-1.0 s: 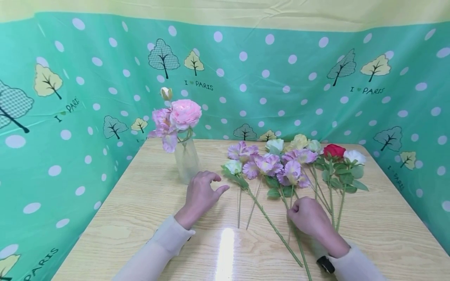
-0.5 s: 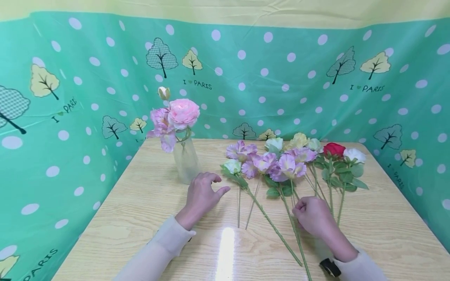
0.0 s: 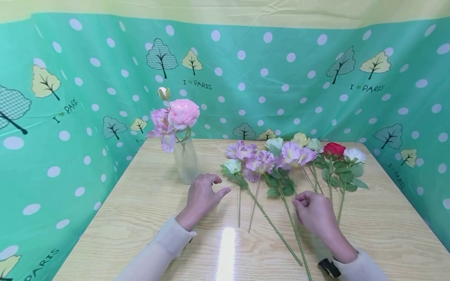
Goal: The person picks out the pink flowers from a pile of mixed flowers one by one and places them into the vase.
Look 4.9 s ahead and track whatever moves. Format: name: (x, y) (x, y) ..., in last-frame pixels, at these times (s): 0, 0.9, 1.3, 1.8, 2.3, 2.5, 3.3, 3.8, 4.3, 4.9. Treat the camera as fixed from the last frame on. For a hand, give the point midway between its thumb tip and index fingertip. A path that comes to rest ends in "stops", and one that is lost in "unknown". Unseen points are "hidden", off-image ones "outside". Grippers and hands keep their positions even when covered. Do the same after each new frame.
pink-purple artificial iris: (290, 158) (284, 153) (277, 153) (267, 155) (259, 156) (256, 156) (243, 158) (235, 160) (229, 163) (225, 164)
left hand: (223, 187) (223, 190) (224, 191) (227, 193) (230, 193) (232, 194) (237, 195) (240, 194) (237, 193) (236, 190)
right hand: (293, 203) (284, 198) (276, 198) (268, 200) (260, 201) (258, 201) (247, 204) (242, 207) stops

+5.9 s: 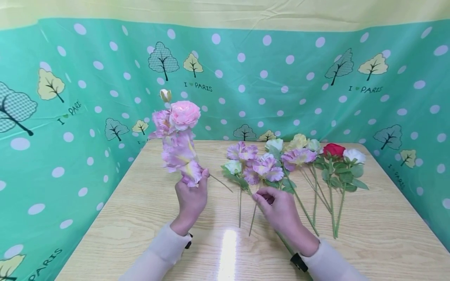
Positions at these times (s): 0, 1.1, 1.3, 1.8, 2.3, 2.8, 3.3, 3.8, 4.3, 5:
pink-purple artificial iris: (183, 158) (142, 139) (135, 134) (121, 120) (110, 116) (155, 127) (161, 129) (163, 133) (169, 143) (169, 143)
left hand: (204, 172) (163, 146) (155, 138) (142, 124) (139, 122) (164, 139) (172, 144) (176, 153) (185, 164) (206, 180)
right hand: (252, 198) (260, 194) stops

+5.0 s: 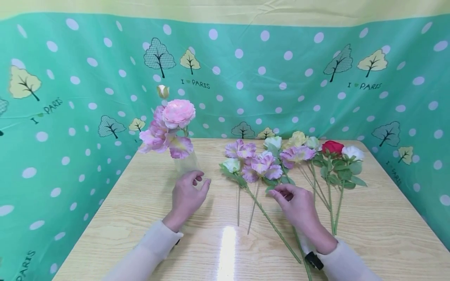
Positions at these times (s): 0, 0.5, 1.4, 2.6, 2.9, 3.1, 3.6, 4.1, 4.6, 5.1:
pink-purple artificial iris: (298, 157) (298, 157) (298, 157) (297, 158) (297, 158) (298, 154) (298, 147) (291, 145) (281, 145) (270, 147)
left hand: (204, 179) (211, 184) (223, 191) (226, 195) stops
right hand: (270, 193) (278, 191) (303, 186) (322, 200) (322, 199) (322, 197) (316, 192) (307, 190) (297, 191) (287, 195)

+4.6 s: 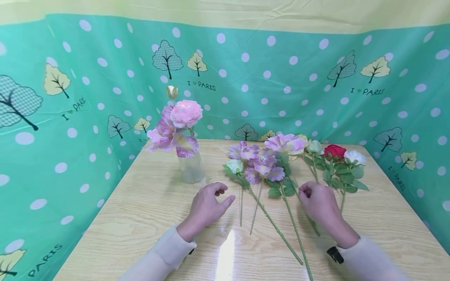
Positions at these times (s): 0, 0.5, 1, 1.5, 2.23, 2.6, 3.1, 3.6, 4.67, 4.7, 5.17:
pink-purple artificial iris: (285, 147) (274, 148) (264, 149) (256, 149) (244, 152) (239, 153) (234, 156) (229, 157) (226, 155) (226, 155) (209, 153)
left hand: (229, 195) (228, 197) (228, 197) (231, 197) (235, 196) (238, 194) (243, 193) (243, 194) (235, 182) (235, 181) (218, 164)
right hand: (300, 192) (290, 196) (279, 198) (270, 198) (260, 202) (255, 204) (250, 207) (247, 211) (250, 206) (250, 206) (256, 205)

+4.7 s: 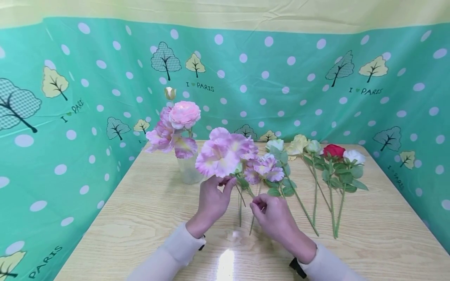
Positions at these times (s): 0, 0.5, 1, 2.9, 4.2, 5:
pink-purple artificial iris: (224, 155) (208, 154) (188, 148) hidden (181, 131) (181, 131)
left hand: (233, 182) (217, 165) (198, 151) unknown
right hand: (249, 206) (255, 205) (257, 204) (260, 205) (264, 202) (264, 202)

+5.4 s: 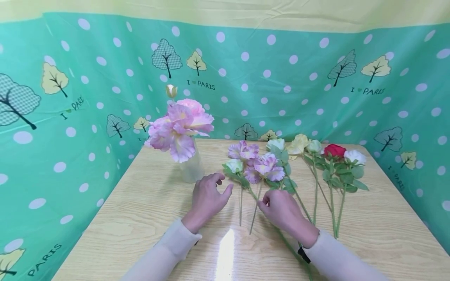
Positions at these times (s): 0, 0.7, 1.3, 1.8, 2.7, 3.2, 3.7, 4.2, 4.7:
pink-purple artificial iris: (264, 169) (264, 169) (265, 168) (263, 165) (264, 155) (258, 152) (249, 152) (240, 152) (231, 155)
left hand: (226, 184) (227, 185) (227, 186) (227, 187) (227, 188) (227, 189) (229, 190) (233, 187) (238, 181)
right hand: (259, 208) (256, 214) (260, 214) (270, 210) (269, 201) (264, 200) (257, 201) (249, 202) (243, 208)

